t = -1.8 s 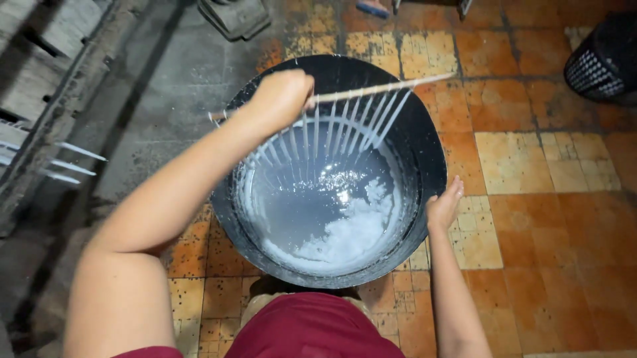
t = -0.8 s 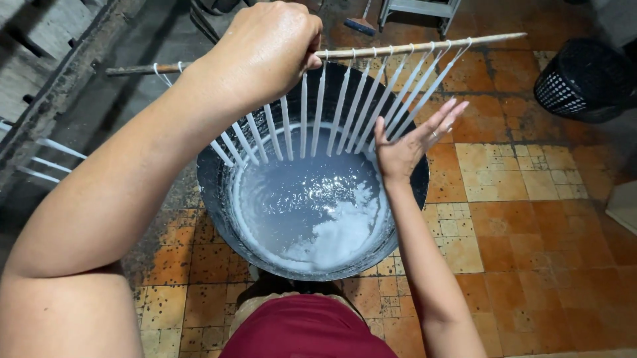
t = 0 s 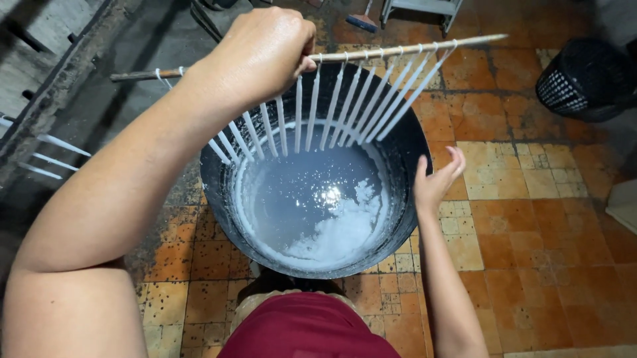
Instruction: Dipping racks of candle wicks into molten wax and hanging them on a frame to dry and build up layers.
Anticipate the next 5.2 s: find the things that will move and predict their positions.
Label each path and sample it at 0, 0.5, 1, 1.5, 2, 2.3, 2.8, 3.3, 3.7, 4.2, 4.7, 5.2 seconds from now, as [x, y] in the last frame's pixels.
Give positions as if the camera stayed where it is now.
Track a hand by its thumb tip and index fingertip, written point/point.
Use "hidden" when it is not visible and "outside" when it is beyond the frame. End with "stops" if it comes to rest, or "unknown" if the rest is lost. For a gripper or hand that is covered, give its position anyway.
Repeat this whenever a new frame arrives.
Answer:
wooden rod with hanging white candles: [315, 87] [325, 89] [333, 92] [322, 88] [313, 118] [316, 138] [321, 167] [318, 180] [316, 163] [316, 127] [310, 93] [309, 103]
left hand: [312, 63]/[300, 56] [322, 65]/[312, 62] [331, 68]/[320, 64] [318, 63]/[308, 61] [310, 104]/[299, 101] [306, 138]/[301, 133] [312, 170]/[308, 168] [301, 186]/[310, 180] [310, 165]/[306, 162] [310, 120]/[302, 116] [307, 68]/[298, 61] [315, 74]/[309, 73]
right hand: [426, 155]/[450, 147] [392, 117]/[399, 122] [402, 122]/[404, 122] [385, 225]/[386, 219] [385, 242]/[389, 245] [385, 232]/[389, 234] [397, 238]/[399, 239] [393, 233]/[390, 224] [390, 228]/[396, 214] [388, 220]/[388, 208] [391, 70]/[399, 37] [393, 81]/[386, 67]

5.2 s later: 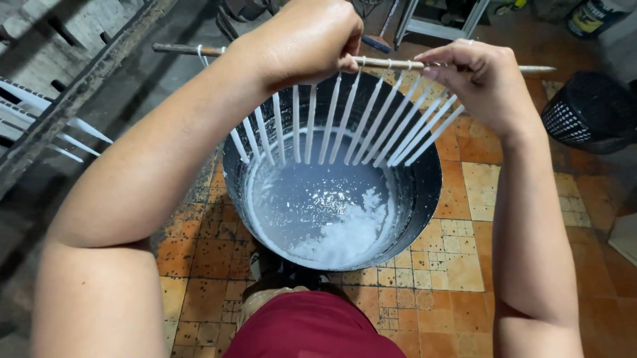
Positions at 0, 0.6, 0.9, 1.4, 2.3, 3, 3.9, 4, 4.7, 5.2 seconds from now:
wooden rod with hanging white candles: [343, 92] [349, 99] [350, 104] [345, 139] [341, 158] [344, 141] [352, 92] [354, 92] [352, 119] [360, 133]
left hand: [351, 67]/[347, 65] [383, 81]/[369, 73] [375, 95]/[366, 82] [352, 132]/[345, 126] [334, 159]/[331, 158] [340, 139]/[335, 136] [356, 76]/[346, 72] [355, 78]/[342, 71] [350, 105]/[346, 97] [364, 125]/[357, 122]
right hand: [422, 75]/[418, 62] [431, 80]/[417, 71] [434, 86]/[419, 79] [426, 125]/[459, 95] [441, 208]/[462, 199] [437, 208]/[456, 200] [430, 201]/[448, 192] [428, 200]/[446, 192] [411, 223]/[428, 222] [394, 256]/[412, 254]

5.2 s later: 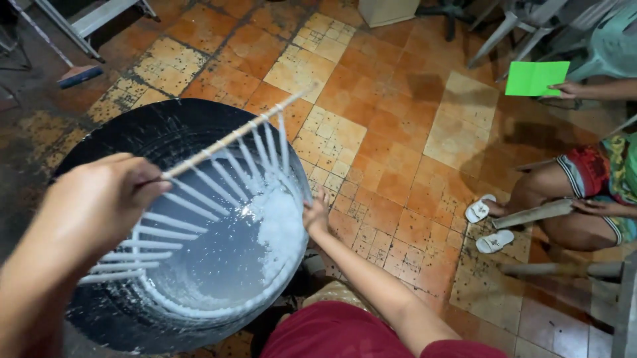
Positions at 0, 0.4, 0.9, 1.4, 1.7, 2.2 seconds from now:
wooden rod with hanging white candles: [174, 194] [188, 229] [182, 239] [156, 227] [150, 213] [173, 205]
left hand: [167, 188]/[159, 191] [180, 215]/[176, 219] [169, 228]/[164, 233] [139, 221]/[129, 229] [137, 212]/[128, 215] [169, 214]/[165, 218]
right hand: [314, 198]/[318, 181] [311, 204]/[326, 193] [310, 213]/[321, 189] [296, 212]/[320, 184] [290, 171]/[288, 168] [295, 184]/[302, 183]

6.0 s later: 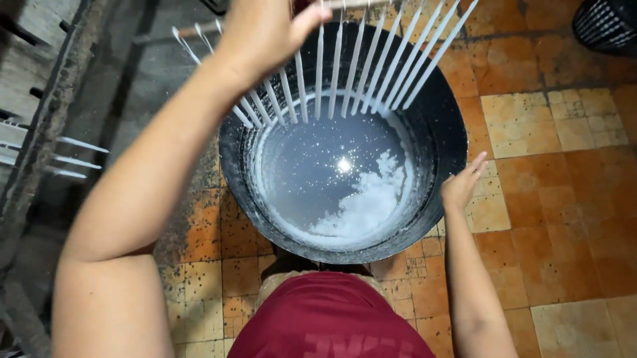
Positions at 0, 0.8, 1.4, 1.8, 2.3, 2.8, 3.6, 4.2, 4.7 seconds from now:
wooden rod with hanging white candles: [320, 50] [334, 112] [344, 170] [352, 178] [341, 134] [339, 169] [343, 150] [361, 73] [367, 5]
left hand: [329, 26]/[321, 25] [324, 115]/[320, 113] [337, 175]/[334, 174] [342, 181]/[338, 179] [331, 141]/[328, 140] [336, 176]/[332, 176] [335, 155]/[330, 155] [345, 58]/[333, 51] unknown

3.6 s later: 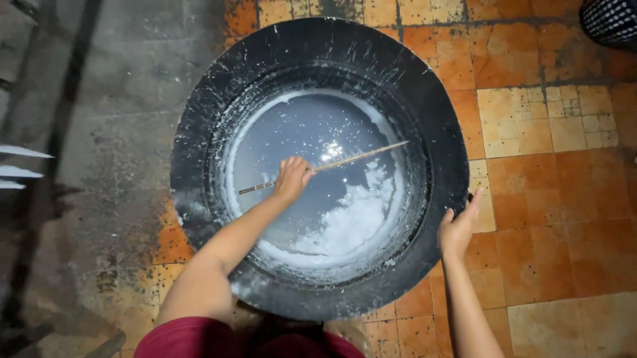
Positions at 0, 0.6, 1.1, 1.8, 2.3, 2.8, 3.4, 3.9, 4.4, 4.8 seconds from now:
wooden rod with hanging white candles: [323, 167] [337, 136] [342, 74] hidden hidden [327, 101] [322, 143] [331, 176] [328, 168] [343, 163]
left hand: [315, 174]/[309, 173] [316, 117]/[298, 109] unknown
right hand: [451, 210]/[484, 187] [445, 201]/[479, 179] [450, 201]/[479, 177] [444, 174]/[474, 148] [449, 198]/[479, 172] [448, 202]/[484, 183] [456, 207]/[492, 188] [461, 208]/[497, 185] [456, 202]/[491, 182] [447, 198]/[484, 178]

